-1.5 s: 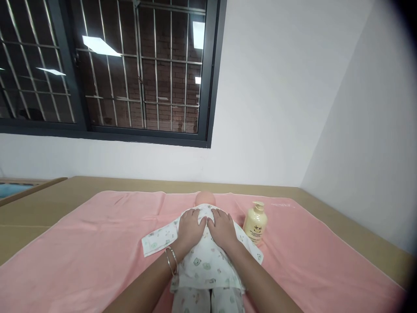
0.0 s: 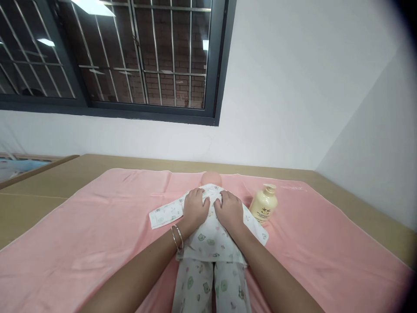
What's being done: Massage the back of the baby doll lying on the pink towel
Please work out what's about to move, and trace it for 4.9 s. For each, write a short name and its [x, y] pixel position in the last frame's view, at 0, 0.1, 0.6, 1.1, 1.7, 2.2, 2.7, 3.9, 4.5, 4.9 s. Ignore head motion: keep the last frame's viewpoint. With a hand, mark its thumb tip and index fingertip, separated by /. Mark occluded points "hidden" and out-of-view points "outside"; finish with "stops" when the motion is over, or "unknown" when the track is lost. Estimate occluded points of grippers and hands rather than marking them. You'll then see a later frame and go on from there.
right hand: [220, 199]/[219, 194] [220, 199]/[218, 191] [219, 199]/[219, 195] [219, 200]/[216, 196] [219, 199]/[216, 189] [218, 199]/[216, 189] [217, 199]/[218, 189] [216, 199]/[214, 192] [215, 200]/[214, 189] [216, 201]/[211, 196]

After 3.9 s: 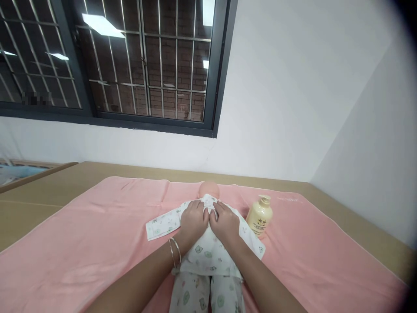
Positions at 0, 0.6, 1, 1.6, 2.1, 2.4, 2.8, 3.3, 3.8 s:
baby doll in white patterned pajamas: [209, 248] [209, 248] [209, 248] [208, 245] [208, 244] [208, 244] [208, 240] [214, 239] [215, 244]
left hand: [205, 209]/[205, 205] [206, 209]/[206, 201] [206, 210]/[205, 207] [200, 208]/[202, 196] [201, 208]/[202, 196] [201, 207]/[200, 194] [202, 206]/[203, 200] [226, 215]/[230, 209] [237, 183]/[248, 188]
right hand: [214, 210]/[213, 203] [213, 210]/[212, 199] [214, 212]/[209, 206] [216, 208]/[212, 195] [209, 210]/[207, 199] [208, 212]/[206, 199] [229, 196]/[225, 188] [276, 200]/[269, 186] [263, 198]/[256, 196]

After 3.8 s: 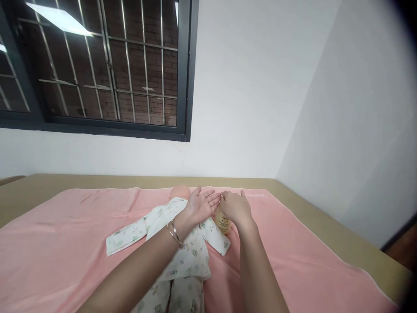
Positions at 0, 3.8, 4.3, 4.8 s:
baby doll in white patterned pajamas: [178, 250] [107, 276] [66, 231] [66, 231]
left hand: [201, 186]/[214, 190] [130, 218]/[135, 211] unknown
right hand: [224, 199]/[220, 198] [153, 243]/[154, 226] [141, 208]/[151, 185] [112, 234]/[126, 196]

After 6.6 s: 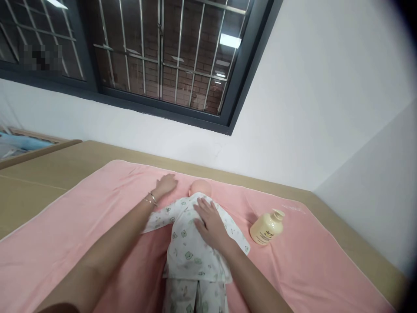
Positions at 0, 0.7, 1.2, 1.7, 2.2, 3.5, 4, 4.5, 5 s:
left hand: [177, 181]/[176, 177] [191, 205]/[195, 197] [193, 210]/[196, 199] [192, 211]/[194, 199] [192, 210]/[194, 198] [194, 211]/[197, 203] [195, 213]/[198, 203] [197, 209]/[202, 201] [197, 209]/[202, 201]
right hand: [195, 219]/[194, 205] [200, 218]/[201, 204] [199, 218]/[201, 204] [198, 216]/[203, 203] [199, 218]/[201, 205] [202, 214]/[206, 201] [203, 216]/[203, 206] [203, 216]/[205, 205] [204, 213]/[206, 201]

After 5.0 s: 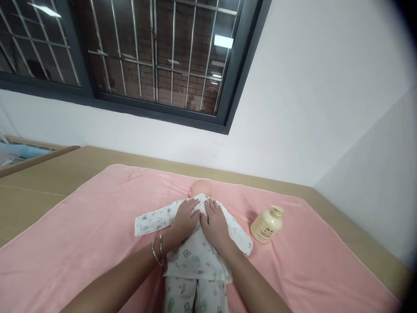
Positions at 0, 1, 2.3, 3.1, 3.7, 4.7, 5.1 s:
left hand: [196, 210]/[201, 202] [192, 212]/[196, 201] [199, 214]/[198, 204] [200, 217]/[198, 203] [199, 217]/[201, 206] [190, 217]/[193, 203] [193, 215]/[192, 201]
right hand: [204, 213]/[205, 201] [198, 224]/[200, 207] [205, 217]/[205, 205] [206, 204]/[206, 196] [208, 212]/[207, 202] [199, 219]/[196, 205] [200, 217]/[198, 204]

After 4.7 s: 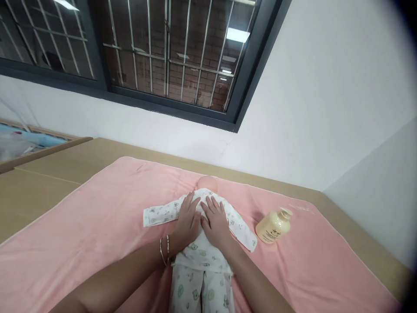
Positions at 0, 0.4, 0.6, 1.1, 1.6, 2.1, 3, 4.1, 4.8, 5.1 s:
baby doll in white patterned pajamas: [204, 244] [202, 239] [202, 234] [202, 241] [205, 244] stops
pale yellow lotion pump bottle: [273, 226] [273, 226] [273, 226] [273, 226] [268, 225] [263, 231] [274, 227] stops
left hand: [197, 212]/[200, 199] [200, 210]/[199, 197] [200, 208]/[201, 196] [202, 207]/[203, 196] [245, 182]/[258, 189] [234, 194]/[245, 201] unknown
right hand: [206, 214]/[203, 201] [206, 213]/[204, 201] [206, 214]/[204, 201] [207, 217]/[205, 204] [276, 213]/[284, 200] [268, 208]/[276, 200] [194, 242]/[199, 204] [200, 223]/[192, 209] [208, 216]/[203, 203] [210, 218]/[209, 204]

